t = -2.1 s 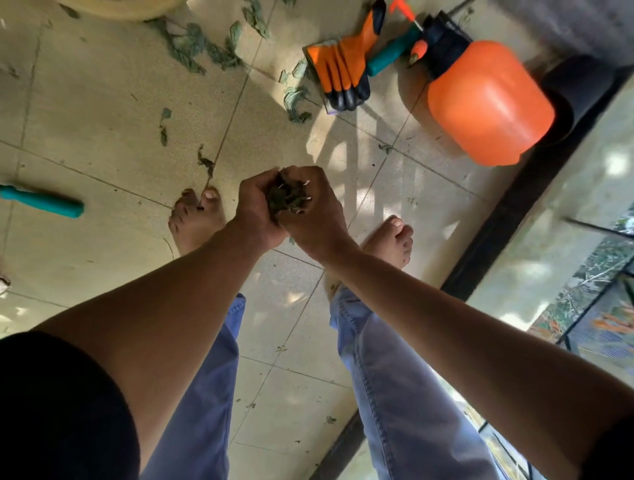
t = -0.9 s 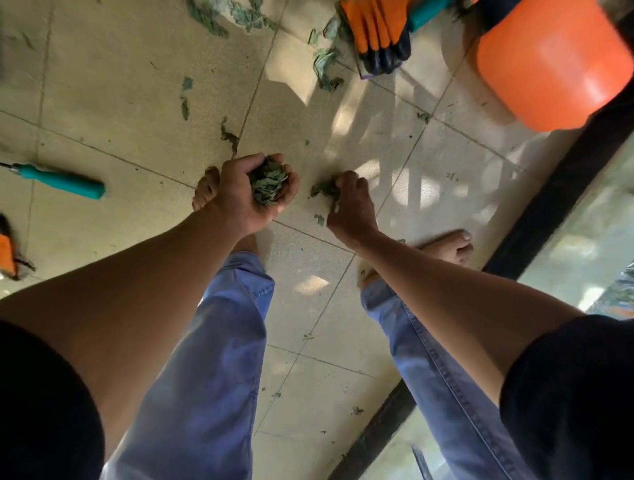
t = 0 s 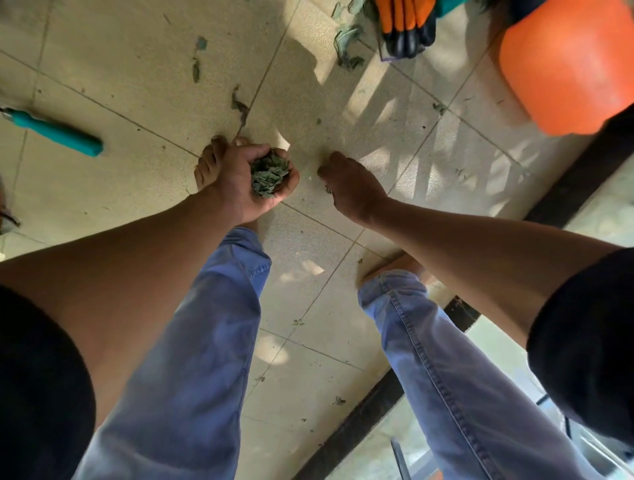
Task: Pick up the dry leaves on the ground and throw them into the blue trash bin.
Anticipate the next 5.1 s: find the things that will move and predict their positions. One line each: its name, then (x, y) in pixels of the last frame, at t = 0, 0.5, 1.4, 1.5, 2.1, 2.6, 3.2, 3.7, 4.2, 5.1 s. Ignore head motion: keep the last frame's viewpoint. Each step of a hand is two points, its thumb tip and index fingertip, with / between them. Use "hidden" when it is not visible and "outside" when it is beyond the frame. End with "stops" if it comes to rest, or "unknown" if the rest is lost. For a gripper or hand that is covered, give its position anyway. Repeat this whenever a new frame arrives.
bunch of dry green leaves: (268, 174) (285, 161) (162, 167) (149, 169) (169, 175) (183, 162) (222, 84) (183, 71) (132, 51) (97, 59)
left hand: (273, 154)/(275, 157) (279, 132)/(300, 127) (157, 149)/(159, 143) (146, 151)/(151, 148) (159, 161)/(168, 156) (177, 146)/(182, 140) (213, 65)/(218, 54) (176, 52)/(178, 38) (122, 28)/(125, 16) (90, 40)/(88, 28)
right hand: (338, 185)/(325, 177) (297, 147)/(298, 130) (222, 83)/(192, 48) (209, 91)/(169, 53) (260, 120)/(250, 118) (202, 114)/(197, 110) (266, 19)/outside outside outside outside

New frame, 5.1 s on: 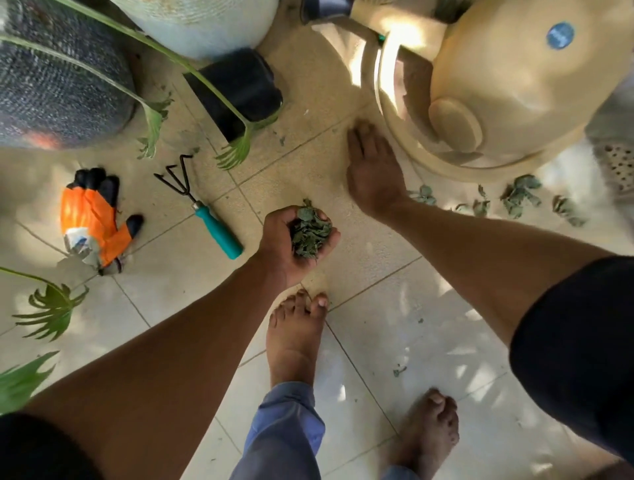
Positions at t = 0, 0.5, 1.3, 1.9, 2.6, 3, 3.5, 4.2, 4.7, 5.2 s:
bunch of dry green leaves: (310, 232) (293, 252) (323, 256) (357, 268) (330, 288) (343, 303) (370, 326) (322, 308) (305, 271) (349, 274)
left hand: (311, 215)/(323, 217) (293, 232)/(301, 230) (325, 240)/(336, 241) (361, 249)/(374, 250) (327, 272)/(341, 274) (340, 288)/(358, 292) (360, 319)/(345, 297) (322, 287)/(332, 289) (310, 251)/(319, 254) (352, 255)/(361, 257)
right hand: (353, 167)/(357, 129) (334, 231)/(325, 194) (372, 237)/(392, 202) (419, 250)/(427, 208) (377, 260)/(380, 239) (397, 290)/(391, 285) (395, 339)/(381, 328) (371, 281)/(383, 240) (355, 269)/(348, 247) (396, 270)/(396, 261)

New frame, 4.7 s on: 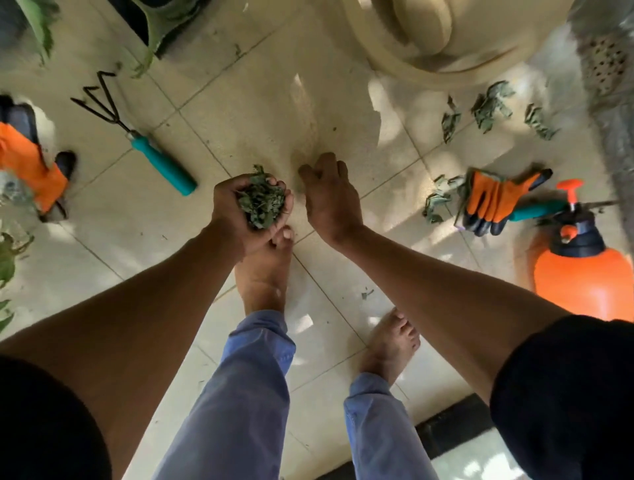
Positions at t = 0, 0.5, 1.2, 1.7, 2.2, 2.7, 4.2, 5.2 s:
bunch of dry green leaves: (261, 201) (306, 201) (404, 208) (397, 230) (421, 256) (403, 264) (387, 231) (388, 232)
orange and black gardening glove: (494, 200) (494, 200) (494, 200) (501, 200) (478, 281) (477, 308) (482, 312) (482, 312)
left hand: (265, 179)/(273, 182) (309, 181)/(317, 182) (406, 186)/(413, 195) (401, 210)/(413, 213) (422, 234)/(439, 239) (412, 248)/(421, 250) (390, 211)/(406, 215) (382, 212)/(420, 220)
right hand: (318, 198)/(309, 174) (351, 193)/(350, 182) (441, 217)/(425, 201) (494, 206)/(495, 186) (460, 285)/(478, 253) (459, 275)/(473, 264) (422, 206)/(456, 169) (411, 226)/(416, 218)

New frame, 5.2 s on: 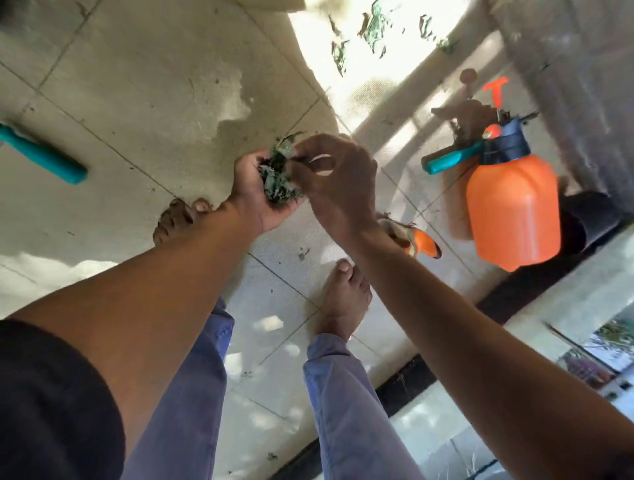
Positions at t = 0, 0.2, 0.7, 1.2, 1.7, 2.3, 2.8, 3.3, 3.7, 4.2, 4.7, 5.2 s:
bunch of dry green leaves: (278, 177) (277, 175) (290, 158) (298, 122) (282, 130) (287, 145) (287, 159) (303, 136) (286, 164) (294, 180) (323, 188) (354, 188)
orange pump spray bottle: (513, 206) (513, 206) (513, 206) (513, 206) (513, 206) (513, 206) (513, 206) (513, 206) (513, 206) (513, 206) (513, 206) (528, 201)
teal-handled garden trowel: (452, 159) (452, 159) (452, 159) (452, 159) (452, 159) (452, 159) (452, 159) (452, 159) (452, 159) (452, 159) (452, 159) (448, 181)
left hand: (278, 159)/(307, 157) (278, 153)/(299, 152) (297, 138)/(305, 141) (296, 99)/(307, 96) (281, 107)/(297, 102) (285, 123)/(300, 119) (280, 138)/(295, 130) (293, 118)/(317, 108) (286, 123)/(301, 137) (303, 140)/(310, 154) (330, 152)/(332, 159) (362, 157)/(365, 165)
right hand: (295, 164)/(297, 154) (296, 165)/(292, 161) (312, 158)/(308, 152) (370, 39)/(432, 6) (313, 47)/(336, 12) (358, 119)/(340, 105) (337, 100)/(338, 84) (309, 110)/(310, 94) (305, 150)/(295, 153) (313, 164)/(308, 169) (390, 164)/(379, 143) (449, 181)/(461, 179)

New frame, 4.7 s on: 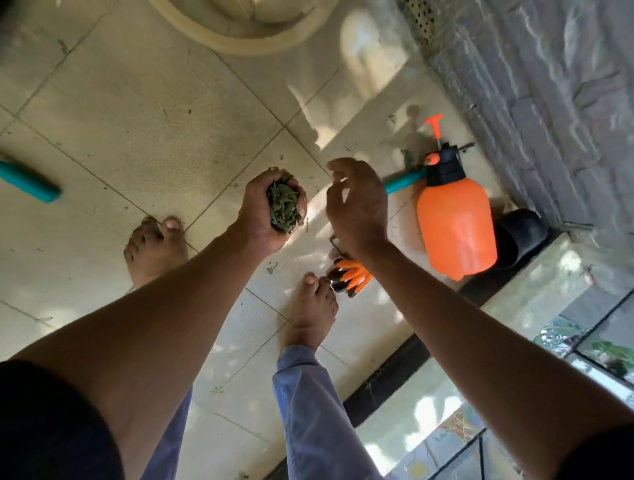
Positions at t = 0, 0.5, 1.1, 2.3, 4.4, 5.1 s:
bunch of dry green leaves: (283, 206) (313, 206) (311, 204) (309, 224) (293, 239) (253, 215)
teal-handled garden trowel: (403, 181) (397, 201) (422, 213) stops
left hand: (290, 175)/(290, 181) (320, 179)/(322, 186) (318, 178)/(320, 185) (321, 195)/(325, 207) (301, 217)/(302, 223) (264, 194)/(265, 200)
right hand: (340, 186)/(331, 168) (400, 201)/(412, 198) (409, 154)/(414, 145) (329, 223)/(319, 212) (369, 237)/(381, 223) (324, 202)/(319, 183)

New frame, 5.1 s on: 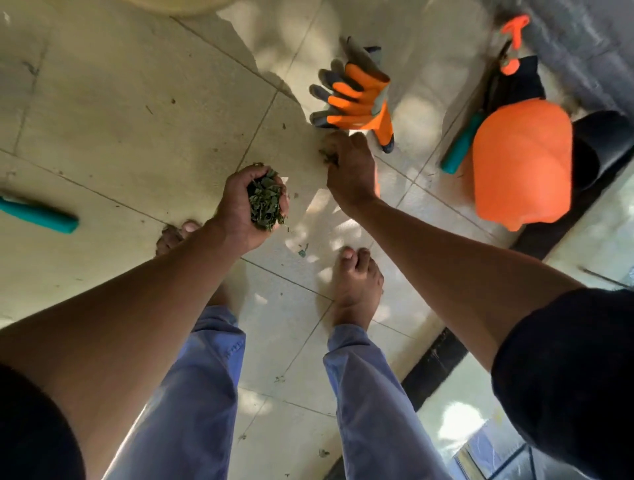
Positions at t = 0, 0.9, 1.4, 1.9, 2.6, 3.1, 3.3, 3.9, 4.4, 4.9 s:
bunch of dry green leaves: (266, 199) (255, 235) (270, 245) (157, 316) hidden hidden hidden outside outside outside
left hand: (271, 172)/(274, 178) (263, 209)/(265, 216) (276, 216)/(283, 225) unknown
right hand: (341, 166)/(331, 145) (312, 247)/(299, 243) (335, 230)/(338, 219) unknown

